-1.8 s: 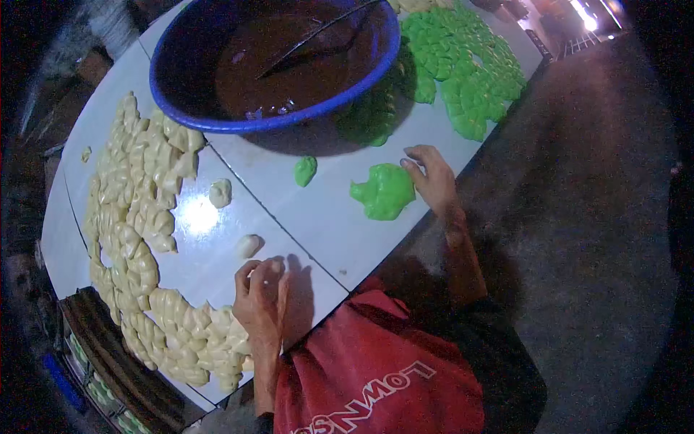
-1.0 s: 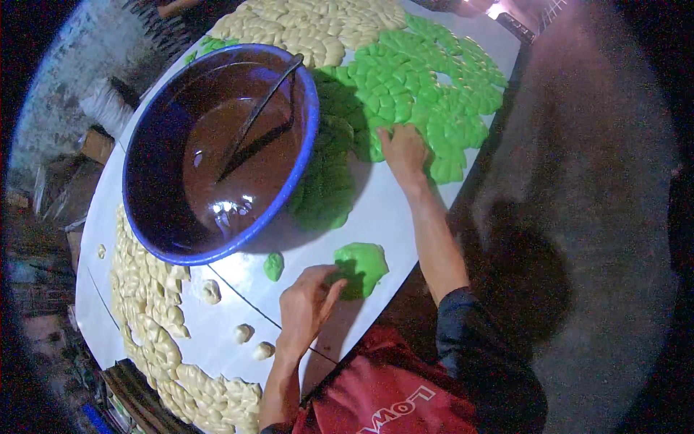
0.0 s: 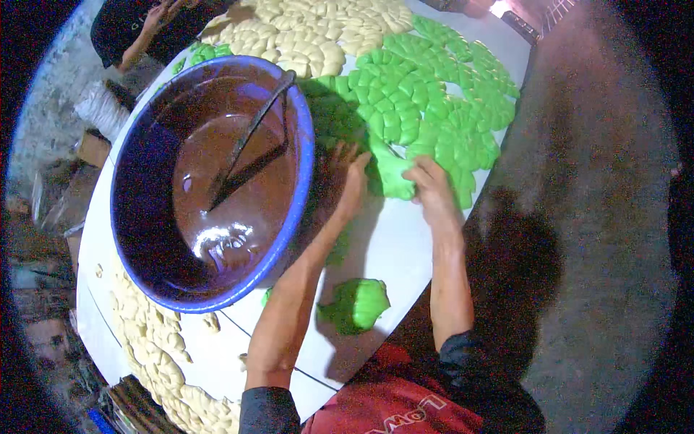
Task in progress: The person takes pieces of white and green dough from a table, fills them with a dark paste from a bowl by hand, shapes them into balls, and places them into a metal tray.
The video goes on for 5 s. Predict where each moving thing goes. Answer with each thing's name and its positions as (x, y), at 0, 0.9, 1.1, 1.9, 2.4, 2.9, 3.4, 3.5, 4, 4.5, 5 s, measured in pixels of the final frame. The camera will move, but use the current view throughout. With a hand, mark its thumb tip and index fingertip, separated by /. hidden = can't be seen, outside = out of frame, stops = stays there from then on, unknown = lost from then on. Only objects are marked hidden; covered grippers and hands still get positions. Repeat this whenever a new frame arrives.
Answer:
green dough piece: hidden hidden hidden hidden (443, 225) (458, 237) (466, 241) (459, 244) (461, 242) (407, 281) (199, 251)
green dough strip: (390, 174) (385, 181) (405, 198) (413, 248) (418, 247) (418, 251) (425, 264) (420, 272) (414, 272) (408, 273) (401, 274)
left hand: (360, 168)/(368, 152) (364, 149)/(366, 134) (380, 169)/(385, 155) (393, 208)/(398, 186) (402, 219)/(408, 194) (406, 213)/(411, 202) (441, 250)/(447, 210) (443, 252)/(447, 224) (461, 260)/(449, 228) (426, 319)/(370, 251) (319, 342)/(312, 320)
right hand: (406, 167)/(404, 163) (379, 155)/(392, 154) (396, 180)/(397, 182) (445, 235)/(455, 221) (443, 219)/(441, 207) (454, 235)/(456, 225) (454, 243)/(459, 234) (450, 244)/(454, 234) (471, 244)/(464, 219) (402, 275)/(404, 263) (193, 252)/(192, 238)

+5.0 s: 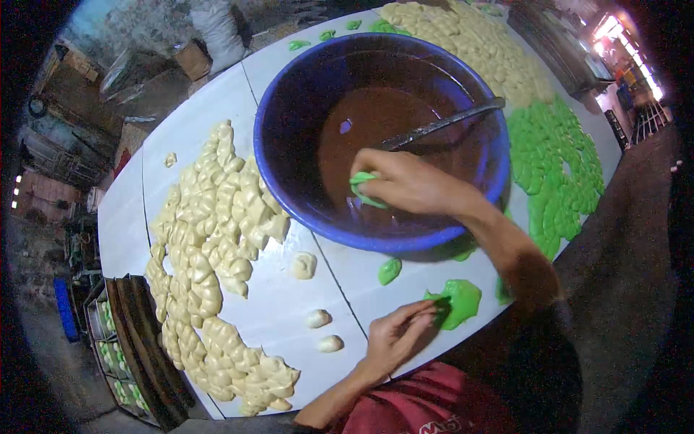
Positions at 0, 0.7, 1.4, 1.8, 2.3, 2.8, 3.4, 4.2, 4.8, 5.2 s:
white dough ball: (318, 318) (318, 318) hidden hidden hidden hidden (317, 309) (222, 346) (146, 329) (115, 319)
white dough ball: (330, 344) (330, 344) (330, 344) (330, 344) (330, 344) (330, 344) (330, 344) (233, 372) (87, 347) (92, 336)
green dough piece: (367, 189) (364, 198) (324, 294) (304, 314) (315, 331) (330, 313) (331, 320) (234, 354) (85, 338) (101, 310)
left hand: (429, 319)/(429, 297) (367, 303)/(371, 292) (310, 305)/(314, 286) (284, 304)/(292, 290) (304, 331)/(314, 318) (294, 312)/(299, 293) (317, 323)/(296, 297) (246, 368)/(187, 351) (91, 343)/(71, 332) (105, 318)/(97, 310)
right hand: (365, 187)/(361, 175) (343, 184)/(344, 191) (330, 315)/(313, 284) (308, 326)/(300, 304) (308, 339)/(305, 324) (338, 324)/(336, 305) (333, 300)/(336, 278) (229, 342)/(226, 330) (78, 335)/(79, 324) (99, 303)/(98, 298)

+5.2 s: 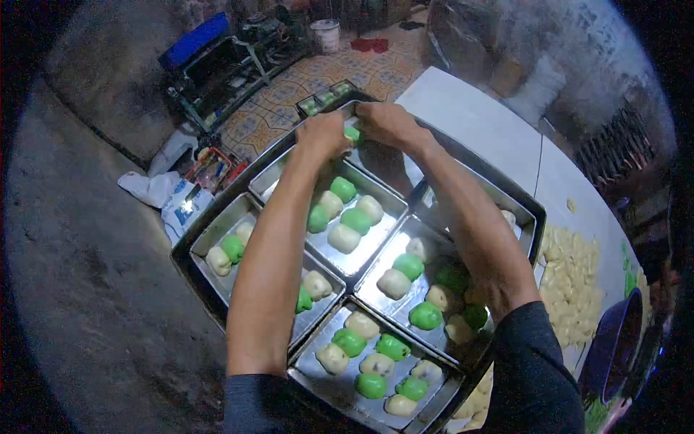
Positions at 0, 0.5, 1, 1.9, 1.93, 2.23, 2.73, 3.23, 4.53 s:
white dough ball: (461, 229) (374, 134) (374, 134) (374, 134) (374, 134) (374, 134) hidden hidden hidden
white dough ball: (367, 159) (352, 148) (352, 148) (352, 148) (352, 148) (352, 148) hidden hidden hidden
green dough piece: (352, 133) (363, 142) (363, 142) (363, 142) (363, 142) (363, 142) hidden hidden hidden
white dough piece: hidden hidden hidden (549, 403) (545, 405) (544, 412) (565, 413) (564, 412) (598, 369)
left hand: (350, 149)/(340, 120) (340, 145)/(336, 113) outside (516, 403)/(523, 391) (516, 405)/(524, 393) (521, 408)/(521, 402) (527, 420)/(532, 399) (551, 414)/(552, 387) (567, 398)/(565, 391)
right hand: (362, 126)/(365, 121) (524, 168)/(519, 144) (543, 388)/(546, 378) (540, 402)/(540, 389) (536, 405)/(538, 392) (533, 413)/(536, 405) (562, 409)/(560, 399) (561, 409)/(563, 401) (595, 361)/(591, 359)

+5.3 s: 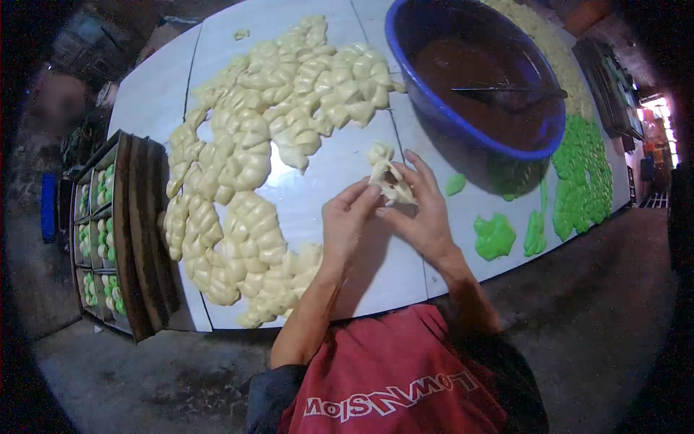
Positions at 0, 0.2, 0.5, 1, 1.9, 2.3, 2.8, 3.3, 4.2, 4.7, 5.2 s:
white dough piece: (391, 186) (376, 187) (374, 203) (385, 213) (383, 232) stops
wrinkled white dough lump: (381, 153) (381, 153) (381, 153) (381, 153) (381, 153) (382, 158) (374, 179) (405, 145) stops
left hand: (375, 186)/(376, 178) (373, 190)/(369, 177) (372, 180)/(374, 176) (382, 208)/(390, 196) (375, 237)/(373, 217) (367, 216)/(350, 187) (360, 189)/(350, 165) (272, 241)/(262, 224) (294, 258)/(289, 245) (328, 270)/(314, 230) (336, 267)/(309, 222)
right hand: (390, 202)/(398, 164) (382, 197)/(383, 179) (380, 213)/(378, 193) (384, 211)/(391, 197) (390, 219)/(390, 205) (377, 153)/(378, 143) (372, 181)/(367, 176) (391, 163)/(395, 143) (339, 265)/(342, 254) (343, 269)/(342, 251) (339, 263)/(339, 251)

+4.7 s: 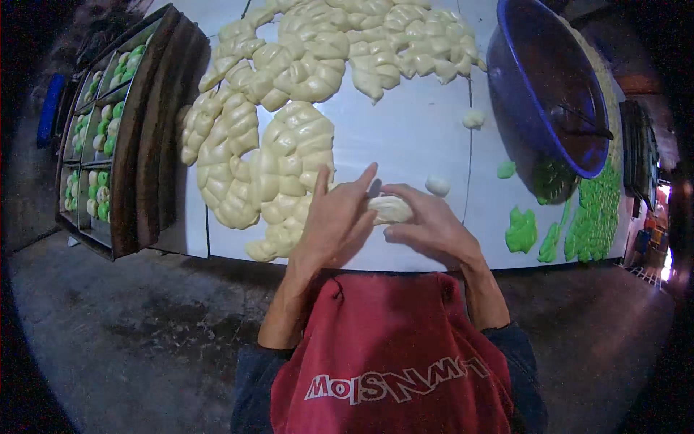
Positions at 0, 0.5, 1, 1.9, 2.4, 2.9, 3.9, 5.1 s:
white dough piece: (390, 209) (398, 202) (399, 205) (471, 175) (562, 118) (496, 98) (500, 124) (471, 154)
left hand: (373, 212)/(375, 164) (383, 211)/(376, 153) (381, 213)/(383, 192) (474, 186)/(444, 117) (502, 196)/(502, 173) (478, 181)/(475, 168) (487, 125)/(485, 126) (470, 149)/(472, 140)
right hand: (395, 214)/(395, 196) (391, 206)/(390, 195) (388, 213)/(386, 200) (469, 178)/(474, 163) (565, 121)/(561, 114) (502, 100)/(496, 93) (521, 136)/(510, 115) (477, 146)/(488, 141)

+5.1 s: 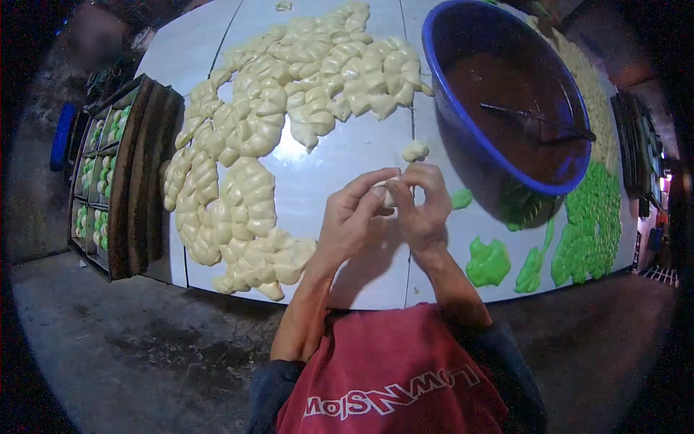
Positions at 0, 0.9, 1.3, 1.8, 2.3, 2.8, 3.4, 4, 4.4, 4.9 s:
green dough strip: (529, 271) (529, 271) (529, 271) (518, 266) (525, 279) (531, 266) (526, 260) (538, 264) (549, 267) (549, 267)
green dough piece: hidden hidden hidden (523, 284) (523, 297) (529, 295) (550, 341) (516, 261) (523, 259) (465, 101)
left hand: (383, 188)/(391, 177) (374, 231)/(383, 210) (375, 234)/(381, 207) (511, 276)/(524, 262) (516, 287)/(547, 268) (513, 288)/(543, 276) (515, 283)/(532, 280) (511, 266)/(514, 247) (531, 286)/(538, 214) (436, 222)/(437, 205)
right hand: (391, 183)/(405, 175) (383, 203)/(385, 187) (509, 273)/(515, 267) (520, 283)/(531, 280) (517, 294)/(528, 286) (524, 289)/(529, 285) (554, 345)/(559, 325) (521, 258)/(528, 255) (538, 247)/(530, 235) (467, 110)/(464, 100)

